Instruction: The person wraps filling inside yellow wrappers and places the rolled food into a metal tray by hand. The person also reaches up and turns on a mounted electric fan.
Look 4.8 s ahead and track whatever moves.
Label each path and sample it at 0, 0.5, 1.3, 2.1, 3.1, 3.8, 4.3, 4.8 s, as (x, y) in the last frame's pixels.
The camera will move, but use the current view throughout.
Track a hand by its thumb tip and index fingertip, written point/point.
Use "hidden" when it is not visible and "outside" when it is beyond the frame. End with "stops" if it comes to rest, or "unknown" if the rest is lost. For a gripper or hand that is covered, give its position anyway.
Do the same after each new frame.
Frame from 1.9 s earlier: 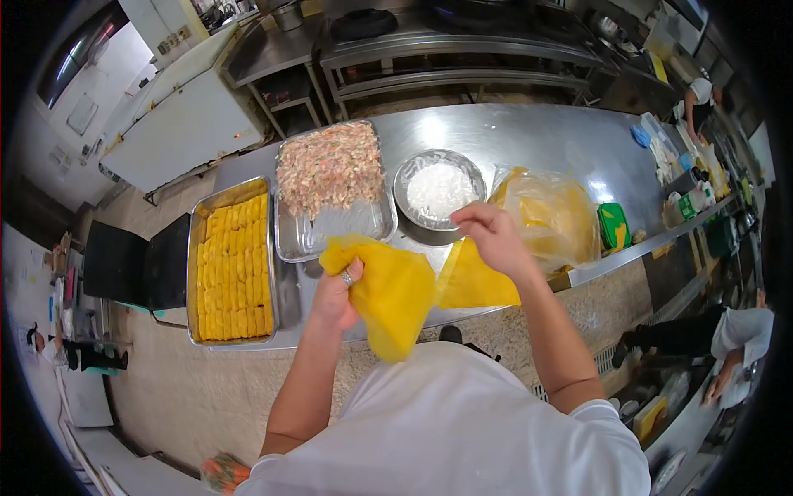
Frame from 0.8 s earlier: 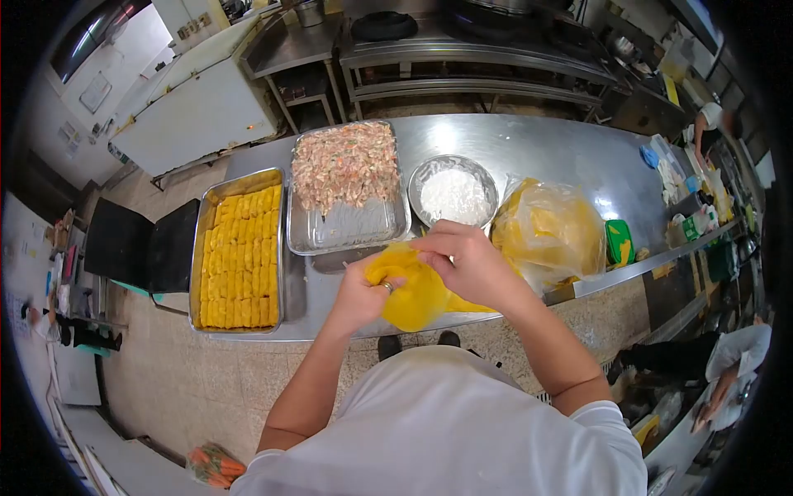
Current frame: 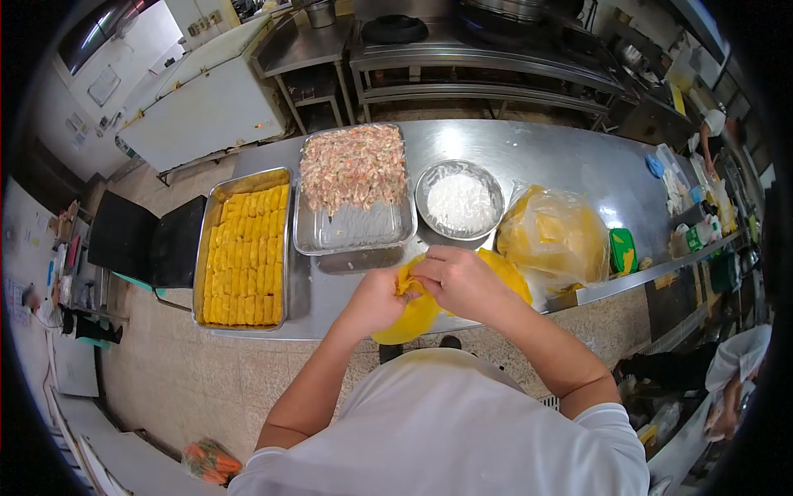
bunch of yellow wrappers: (409, 308) (409, 302) (412, 301) (405, 284) (378, 267) (413, 280) (448, 272) (458, 267)
left hand: (407, 295)/(419, 283) (400, 290)/(413, 277) (401, 293)/(420, 278) (403, 286)/(407, 267) (360, 263)/(359, 233) (407, 276)/(410, 263) (439, 268)/(441, 259) (453, 264)/(452, 254)
right hand: (424, 282)/(417, 275) (467, 227)/(464, 226) (432, 277)/(426, 271) (443, 266)/(440, 260) (522, 195)/(518, 203) (568, 193)/(564, 190) (618, 241)/(618, 244) (618, 239)/(619, 234)

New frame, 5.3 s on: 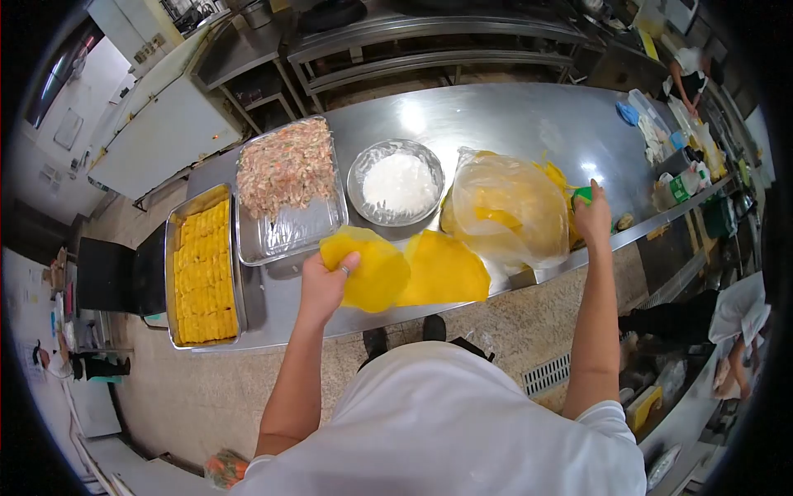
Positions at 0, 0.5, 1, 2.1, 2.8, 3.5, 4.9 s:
bunch of yellow wrappers: (369, 269) (423, 261) (434, 268) hidden hidden hidden hidden
yellow spring roll wrapper: hidden hidden hidden (338, 281) (292, 299) stops
left hand: (358, 257)/(356, 248) (439, 288)/(442, 280) (433, 300)/(430, 295) (306, 271)/(309, 266) (298, 320)/(294, 308) (286, 318)/(279, 307) (282, 317)/(276, 310)
right hand: (581, 197)/(589, 182) (541, 237)/(545, 218) (483, 292)/(481, 284) (430, 295)/(427, 281) (369, 295)/(370, 279) (304, 236)/(298, 219) (288, 235)/(288, 232)

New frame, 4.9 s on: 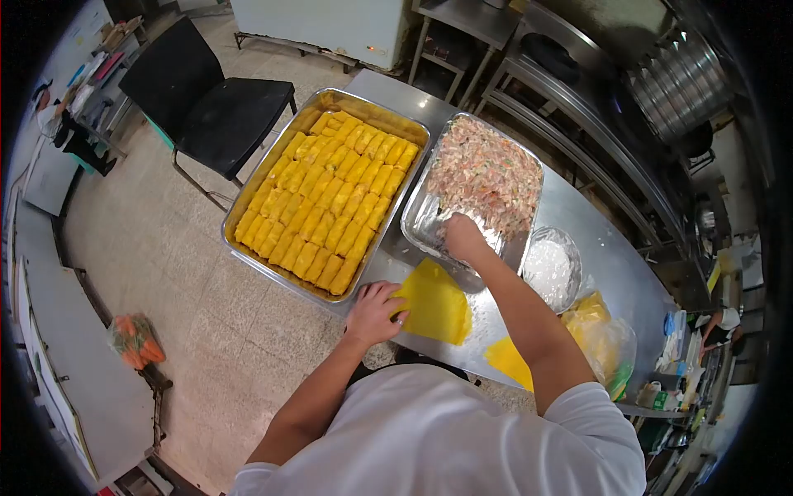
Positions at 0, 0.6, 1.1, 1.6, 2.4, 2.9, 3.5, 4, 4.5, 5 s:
portion of meat filling: hidden (438, 290) (416, 318) (420, 318) (427, 320) (425, 321) (427, 318) (427, 318) (423, 322) hidden
left hand: (404, 314)/(403, 304) (400, 315)/(402, 302) (397, 317)/(401, 302) (397, 318)/(401, 302) (398, 317)/(400, 304) (390, 318)/(389, 305) (396, 321)/(387, 311) (393, 323)/(387, 324) (391, 318)/(385, 317) (422, 340)/(428, 326)
right hand: (450, 237)/(447, 231) (441, 285)/(431, 281) (422, 327)/(418, 323) (438, 326)/(434, 322) (448, 320)/(446, 315) (447, 322)/(441, 316) (465, 321)/(470, 317) (457, 330)/(457, 331) (455, 332)/(454, 329) (445, 339)/(449, 335)

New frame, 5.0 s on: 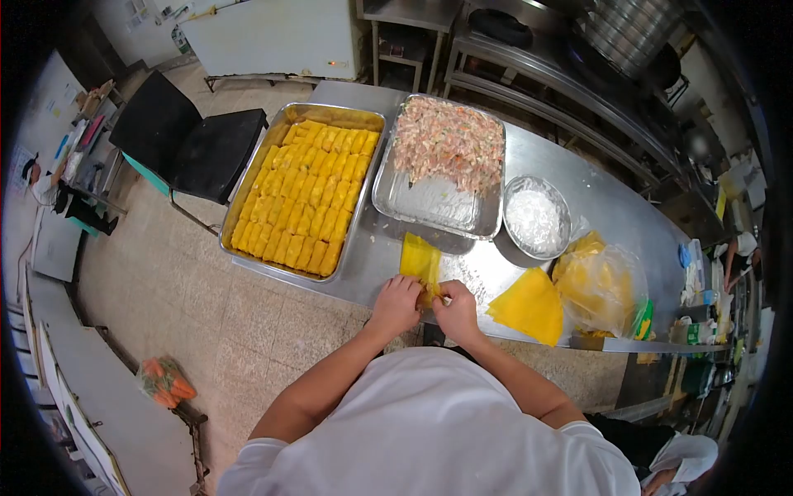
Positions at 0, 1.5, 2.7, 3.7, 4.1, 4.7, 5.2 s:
yellow spring roll wrapper: (420, 267) (421, 286) (421, 276) stops
left hand: (416, 305)/(419, 289) (407, 315)/(415, 305) (415, 293)/(417, 284) stops
right hand: (436, 298)/(439, 294) (430, 318)/(426, 302) (428, 296)/(427, 288) (514, 227)/(509, 216) (515, 245)/(505, 229) (446, 282)/(430, 267) (440, 282)/(424, 269)

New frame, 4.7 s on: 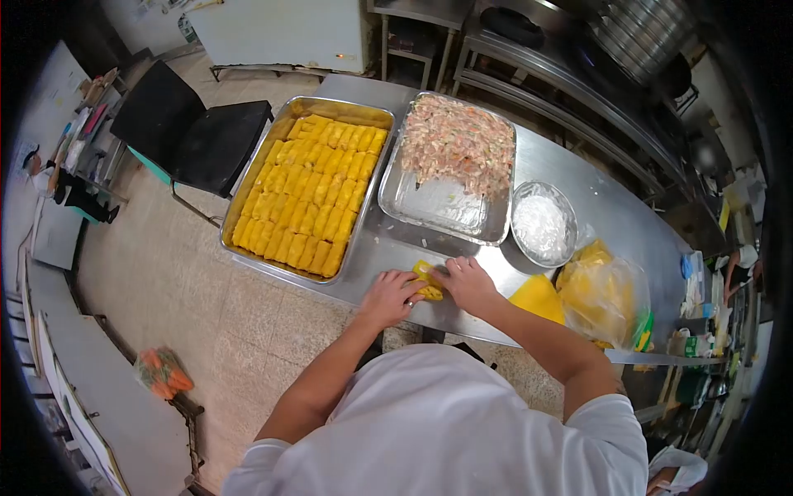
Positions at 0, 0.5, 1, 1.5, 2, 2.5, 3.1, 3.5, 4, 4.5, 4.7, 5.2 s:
yellow spring roll wrapper: (426, 283) (429, 284) (429, 282) (425, 277) (427, 269) (428, 263) (379, 223) (308, 109) (289, 125) (277, 121) hidden hidden
left hand: (420, 298)/(423, 284) (420, 299)/(425, 285) (421, 298)/(424, 284) (419, 292)/(423, 278) (421, 276)/(425, 264) (406, 266)/(408, 250) (392, 276)/(386, 257) (392, 274)/(386, 256) (395, 276)/(390, 258) (391, 277)/(388, 258) (390, 279)/(387, 260) (416, 278)/(417, 266)
right hand: (450, 287)/(435, 271) (444, 288)/(428, 273) (460, 294)/(450, 281) (433, 297)/(433, 283) (433, 280)/(434, 266) (437, 277)/(441, 250) (384, 234)/(376, 228) (319, 118)/(314, 111) (310, 127)/(302, 135) (335, 109)/(319, 103) (412, 198)/(399, 188) (513, 323)/(516, 316)

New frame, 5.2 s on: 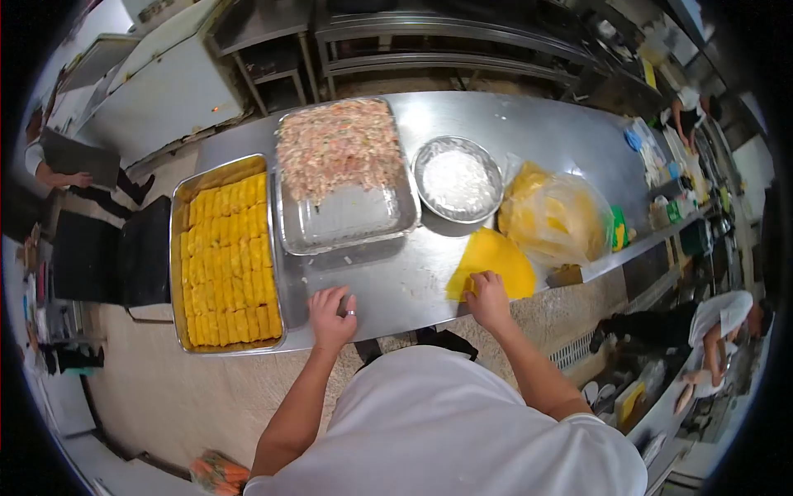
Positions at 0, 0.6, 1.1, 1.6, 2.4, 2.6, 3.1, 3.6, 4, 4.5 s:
yellow spring roll wrapper: (491, 265) (485, 265) (387, 286) (373, 300) (380, 308) stops
left hand: (351, 300)/(346, 289) (441, 283)/(438, 283) (352, 302)/(346, 299) (356, 315)/(353, 303) (374, 310)/(370, 287) (375, 311)/(373, 284) (374, 310)/(373, 282) (376, 310)/(374, 283) (375, 310)/(375, 285) (362, 307)/(362, 288)
right hand: (470, 292)/(470, 283) (461, 299)/(461, 291) (456, 275)/(455, 264) (379, 273)/(374, 261) (368, 272)/(370, 269) (372, 270)/(373, 265) (373, 266)/(376, 256) (371, 266)/(370, 261) (381, 248)/(379, 246) (536, 252)/(535, 248)

